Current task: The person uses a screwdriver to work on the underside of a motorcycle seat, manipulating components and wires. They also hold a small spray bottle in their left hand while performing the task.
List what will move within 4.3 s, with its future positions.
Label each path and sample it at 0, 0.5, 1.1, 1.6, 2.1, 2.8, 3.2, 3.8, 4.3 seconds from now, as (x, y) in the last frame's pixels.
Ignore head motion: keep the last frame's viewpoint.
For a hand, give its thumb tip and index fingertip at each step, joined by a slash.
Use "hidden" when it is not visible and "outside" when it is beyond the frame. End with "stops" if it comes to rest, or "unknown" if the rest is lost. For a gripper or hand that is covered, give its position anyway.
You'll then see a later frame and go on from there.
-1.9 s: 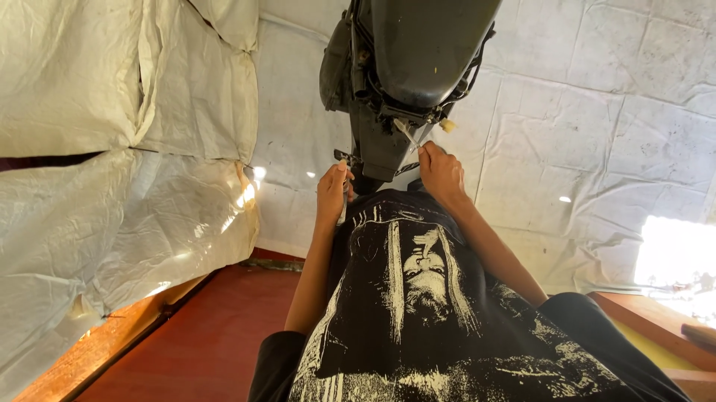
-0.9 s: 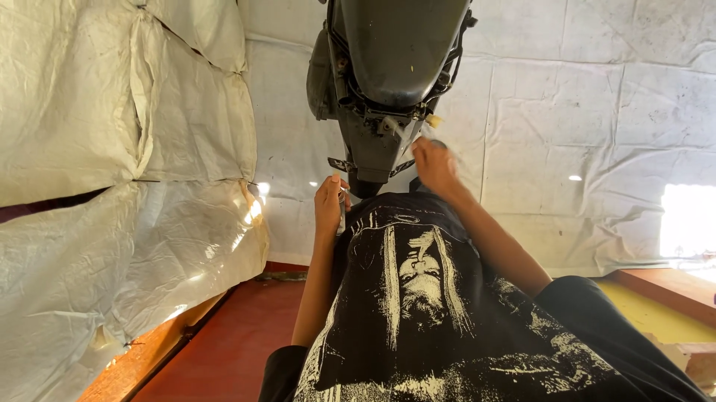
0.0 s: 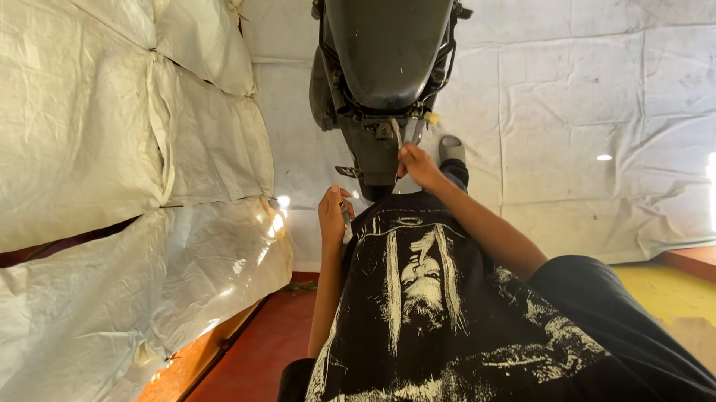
slim gray screwdriver-like tool: (399, 143) (398, 154) (399, 122) (376, 123) (376, 122) (399, 141) (409, 138) (402, 132) (411, 134)
small clear spray bottle: (346, 218) (350, 212) (347, 215) (350, 216) (345, 215) (348, 211) (351, 210) (353, 221) (383, 216)
left hand: (333, 187)/(348, 198) (341, 182)/(355, 194) (337, 188)/(353, 199) (340, 202)/(355, 212) (335, 203)/(351, 213) (340, 188)/(355, 199) (344, 187)/(358, 197) (343, 192)/(357, 201) (367, 187)/(383, 196)
right hand: (402, 147)/(397, 159) (404, 160)/(402, 173) (412, 114)/(425, 113) (379, 93)/(387, 97) (396, 100)/(397, 99) (416, 142)/(421, 140) (419, 144)/(423, 143) (412, 138)/(417, 138) (423, 138)/(427, 140)

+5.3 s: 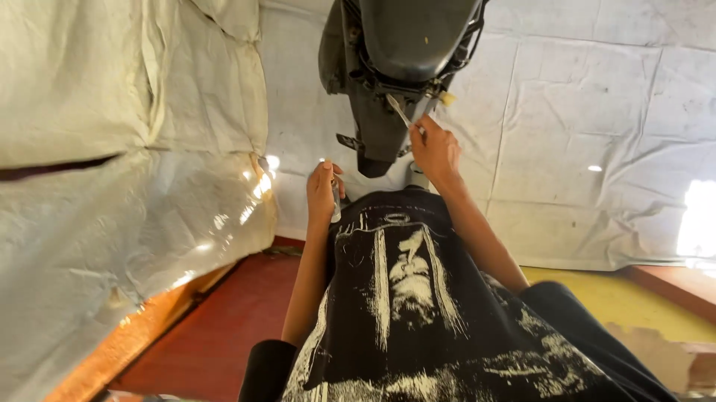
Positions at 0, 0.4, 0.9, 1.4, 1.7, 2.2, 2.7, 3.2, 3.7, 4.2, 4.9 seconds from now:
slim gray screwdriver-like tool: (405, 119) (394, 113) (394, 119) (399, 117) (394, 109) (352, 92) (349, 75) (343, 69) (346, 62) (334, 60) (339, 71)
small clear spray bottle: (336, 197) (279, 181) (281, 166) hidden hidden hidden (240, 34) (235, 22) (228, 24) stops
left hand: (326, 163)/(341, 174) (277, 149)/(290, 165) (288, 137)/(295, 155) (305, 90)/(304, 113) (307, 80)/(302, 104) (301, 52)/(290, 73) (272, 2)/(268, 28) outside/(263, 24) outside/(258, 22) outside/(255, 24) (258, 1)/(257, 26)
right hand: (415, 129)/(416, 134) (398, 127)/(397, 132) (392, 134)/(392, 139) (398, 133)/(397, 136) (398, 125)/(397, 128) (354, 103)/(358, 107) (346, 88)/(349, 94) (340, 79)/(341, 86) (338, 76)/(340, 79) (319, 67)/(318, 77) (332, 82)/(337, 87)

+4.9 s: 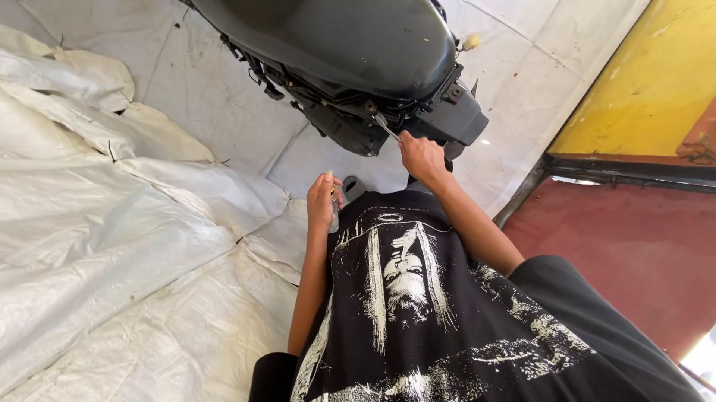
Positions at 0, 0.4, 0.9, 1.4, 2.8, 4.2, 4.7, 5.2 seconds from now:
slim gray screwdriver-like tool: (393, 134) (393, 128) (409, 117) (394, 111) (412, 130) (403, 134) (405, 128) (385, 133)
small clear spray bottle: (335, 209) (329, 207) (329, 207) (326, 210) (348, 195) (360, 175) (368, 182) (368, 181)
left hand: (329, 174)/(341, 184) (320, 172)/(334, 182) (322, 173)/(335, 183) (316, 177)/(333, 185) (314, 155)/(341, 162) (347, 130)/(364, 146) (364, 140)/(375, 156) (363, 138)/(374, 154)
right hand: (400, 145)/(403, 143) (406, 131)/(409, 136) (424, 110)/(433, 112) (405, 97)/(413, 98) (419, 137)/(414, 146) (406, 140)/(396, 146) (407, 137)/(397, 141) (392, 141)/(383, 149)

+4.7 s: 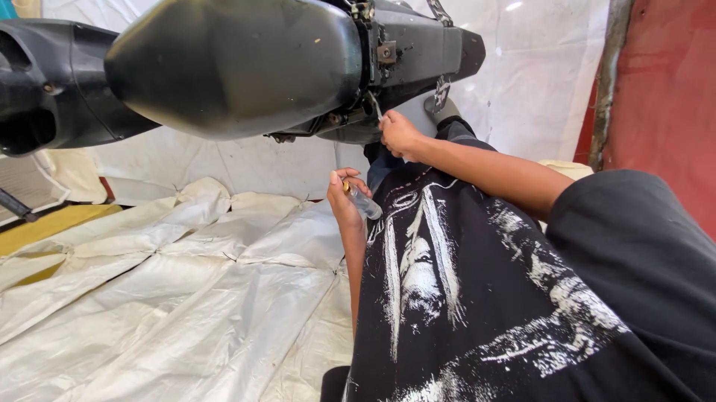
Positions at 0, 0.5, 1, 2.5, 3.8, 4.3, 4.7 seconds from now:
slim gray screwdriver-like tool: (378, 112) (366, 128) (395, 105) (378, 105) (385, 100) (381, 105) (389, 105)
right hand: (386, 117)/(380, 127) (377, 131)/(375, 142) (409, 103)/(412, 104) (389, 101)/(393, 106) (397, 96)/(402, 97) (393, 102)/(401, 105) (397, 100)/(409, 100)

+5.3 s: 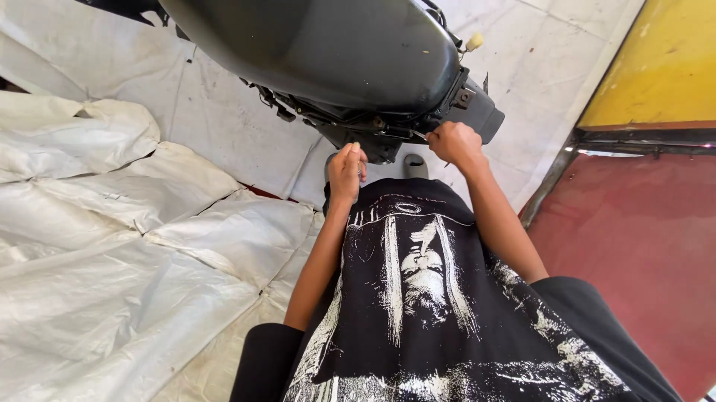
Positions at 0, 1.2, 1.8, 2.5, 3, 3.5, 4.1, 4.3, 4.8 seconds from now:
slim gray screwdriver-like tool: (421, 135) (373, 130) (361, 133) (377, 136) (348, 143) (345, 137) (362, 126) (350, 127) (360, 125)
small clear spray bottle: (359, 173) hidden (268, 155) (263, 161) (264, 172) (258, 173) (266, 167) (273, 163) (283, 162)
left hand: (357, 145)/(366, 162) (295, 140)/(289, 158) (280, 149)/(278, 164) (275, 152)/(277, 168) (277, 150)/(283, 166) (270, 148)/(277, 165) (272, 147)/(280, 162) (279, 143)/(287, 160) (289, 143)/(296, 160)
right hand: (430, 138)/(435, 144) (376, 146)/(377, 138) (366, 152)/(367, 140) (376, 154)/(379, 152) (352, 159)/(354, 149) (353, 149)/(353, 144) (375, 131)/(377, 133) (360, 133)/(363, 133) (367, 135)/(367, 134)

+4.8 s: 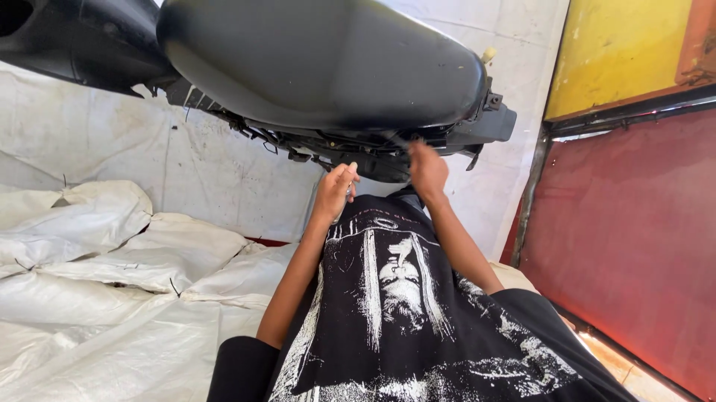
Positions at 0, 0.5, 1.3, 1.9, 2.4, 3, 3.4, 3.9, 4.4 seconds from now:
slim gray screwdriver-like tool: (403, 142) (432, 140) (387, 148) (381, 155) (384, 143) (369, 141) (358, 148) (367, 138) (362, 140)
small clear spray bottle: (349, 188) (340, 198) (336, 195) (323, 203) (322, 196) (316, 204) (315, 204) (308, 207) (305, 211)
left hand: (354, 168)/(358, 184) (349, 172)/(353, 188) (343, 174)/(347, 190) (332, 173)/(338, 190) (326, 176)/(332, 192) (318, 183)/(327, 197) (316, 184)/(325, 198) (310, 187)/(319, 200) (305, 190)/(315, 203)
right hand: (412, 149)/(410, 149) (436, 149)/(435, 145) (395, 157)/(394, 155) (391, 162)/(389, 159) (392, 151)/(390, 147) (378, 149)/(376, 146) (371, 153)/(369, 153) (373, 143)/(372, 143) (372, 147)/(371, 147)

